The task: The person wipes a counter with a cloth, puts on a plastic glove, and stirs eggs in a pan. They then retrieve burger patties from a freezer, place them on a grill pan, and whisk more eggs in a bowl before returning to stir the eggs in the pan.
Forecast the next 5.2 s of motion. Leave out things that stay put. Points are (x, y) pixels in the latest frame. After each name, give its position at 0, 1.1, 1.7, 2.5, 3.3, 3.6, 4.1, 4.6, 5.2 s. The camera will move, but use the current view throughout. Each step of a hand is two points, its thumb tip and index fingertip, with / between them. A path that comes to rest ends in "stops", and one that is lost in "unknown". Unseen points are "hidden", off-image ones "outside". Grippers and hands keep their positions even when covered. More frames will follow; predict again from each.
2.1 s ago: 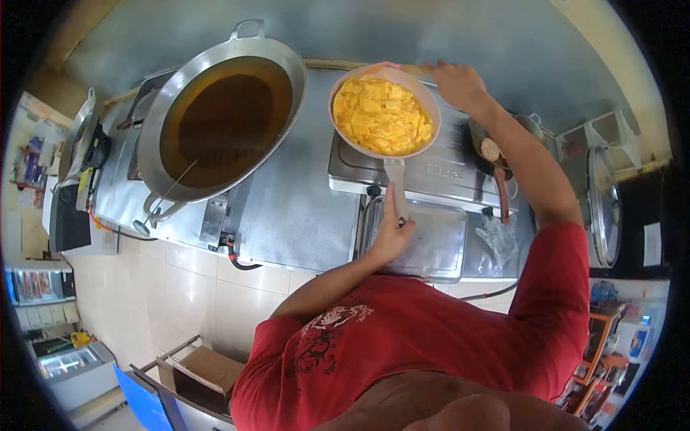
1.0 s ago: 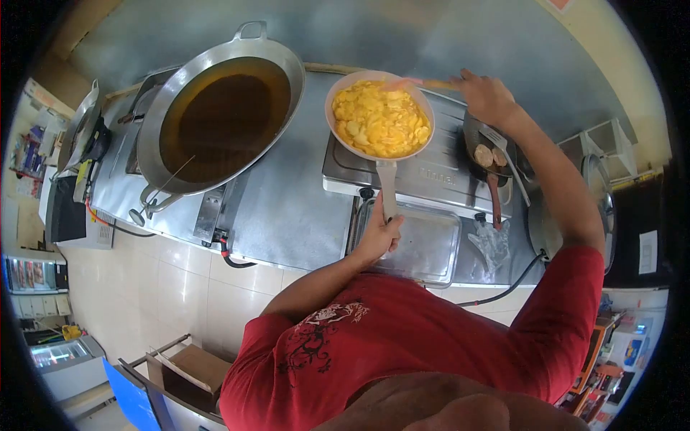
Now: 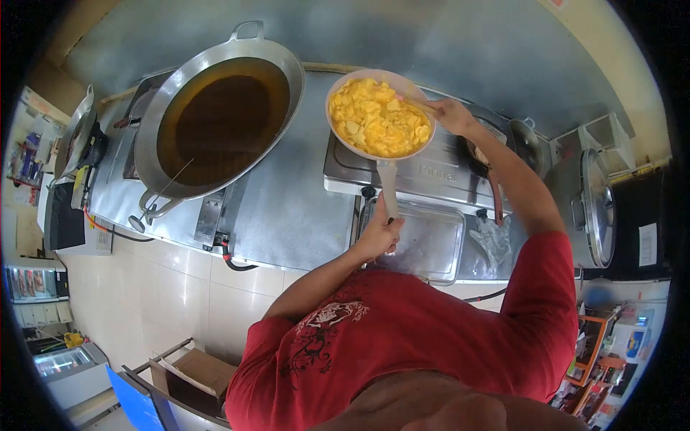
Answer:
pink spatula with wooden handle: (419, 103) (440, 131) (418, 138) (415, 117) (424, 98) (419, 101) (422, 110) (442, 95) (433, 125)
right hand: (434, 113)/(425, 104) (455, 127)/(463, 129) (431, 138)/(425, 140) (449, 135)/(433, 119) (440, 102)/(434, 95) (436, 108)/(427, 103) (455, 125)/(438, 110) (483, 108)/(462, 93) (452, 126)/(445, 127)

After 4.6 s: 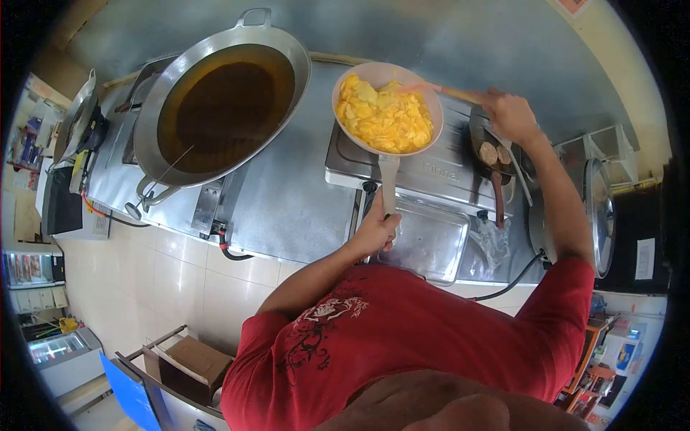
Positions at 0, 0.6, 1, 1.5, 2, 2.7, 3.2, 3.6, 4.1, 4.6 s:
pink spatula with wooden handle: (451, 93) (439, 122) (435, 116) (426, 128) (423, 127) (452, 88) (427, 143) (421, 143) (437, 136) (434, 100)
right hand: (491, 109)/(471, 92) (459, 125)/(451, 125) (452, 126)/(443, 116) (472, 148)/(451, 134) (467, 136)/(447, 127) (480, 101)/(475, 93) (445, 141)/(439, 144) (440, 146)/(433, 145) (457, 141)/(449, 139) (466, 128)/(455, 109)

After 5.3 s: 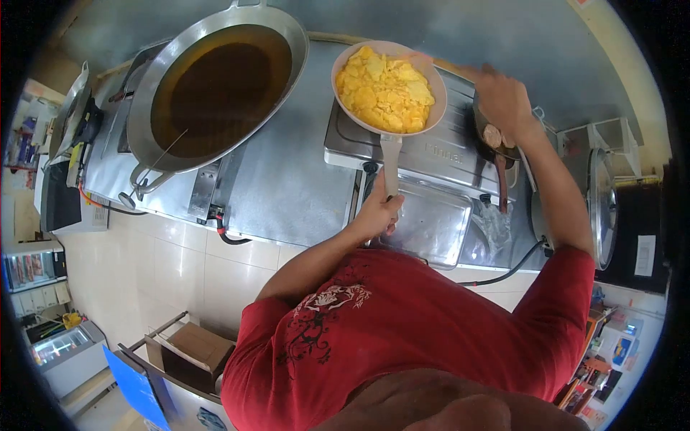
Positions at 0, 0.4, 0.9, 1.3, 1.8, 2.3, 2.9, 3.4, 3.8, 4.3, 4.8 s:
pink spatula with wooden handle: (446, 67) (414, 47) (382, 65) (419, 57) (456, 96) (426, 110) (439, 103) (445, 85) (440, 89) (428, 100) (423, 92)
right hand: (486, 87)/(464, 67) (441, 50)/(431, 45) (418, 51)/(400, 53) (466, 51)/(445, 48) (475, 96)/(469, 97) (444, 112)/(433, 112) (463, 111)/(452, 108) (479, 100)/(467, 84) (489, 114)/(471, 95) (468, 117)/(452, 101) (450, 106)/(447, 99)

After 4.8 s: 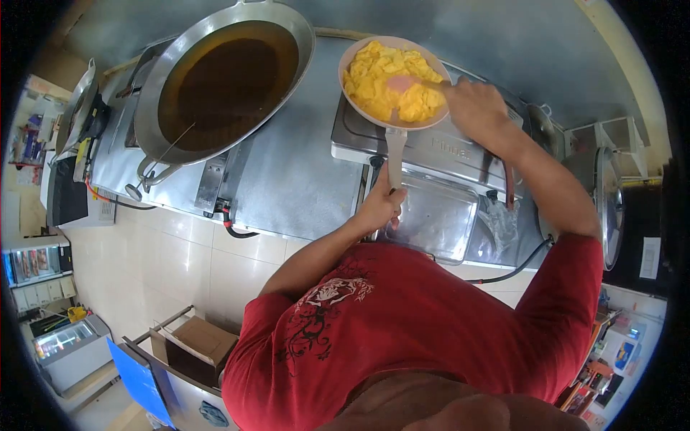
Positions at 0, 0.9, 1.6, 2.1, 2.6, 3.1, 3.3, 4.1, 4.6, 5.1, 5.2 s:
pink spatula with wooden handle: (429, 85) (422, 86) (402, 74) (440, 82) (432, 82) (436, 82) (432, 77) (418, 78) (424, 106) hidden hidden
left hand: (405, 193)/(393, 159) (406, 193)/(392, 160) (407, 193)/(394, 159) (406, 192)/(391, 159) (407, 192)/(394, 160) (407, 192)/(392, 159) (407, 192)/(392, 159) (407, 192)/(390, 160) (402, 194)/(386, 166) (377, 229)/(383, 221) (395, 254)/(401, 247)
right hand: (456, 100)/(453, 93) (443, 102)/(442, 100) (427, 87)/(422, 83) (480, 91)/(469, 83) (475, 90)/(453, 79) (464, 93)/(455, 84) (457, 87)/(450, 79) (442, 90)/(423, 77) (451, 137)/(429, 105) (479, 290)/(490, 276) (475, 316)/(480, 306)

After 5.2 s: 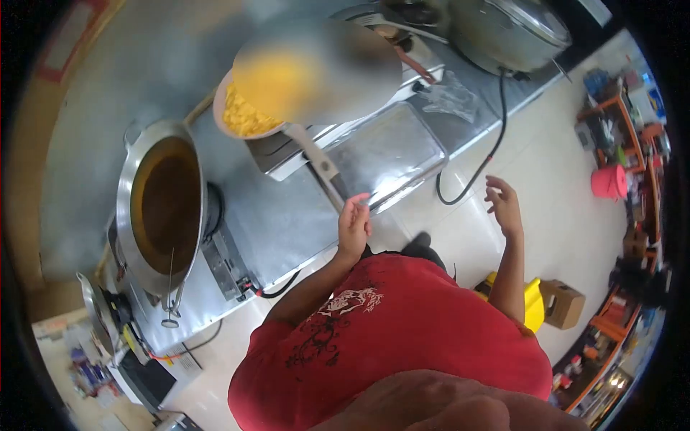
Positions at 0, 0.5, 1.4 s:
left hand: (366, 206)/(368, 196) (537, 207)/(537, 198) (611, 227)/(610, 227)
right hand: (488, 190)/(486, 178) (563, 265)/(564, 266) (538, 300)/(535, 300)

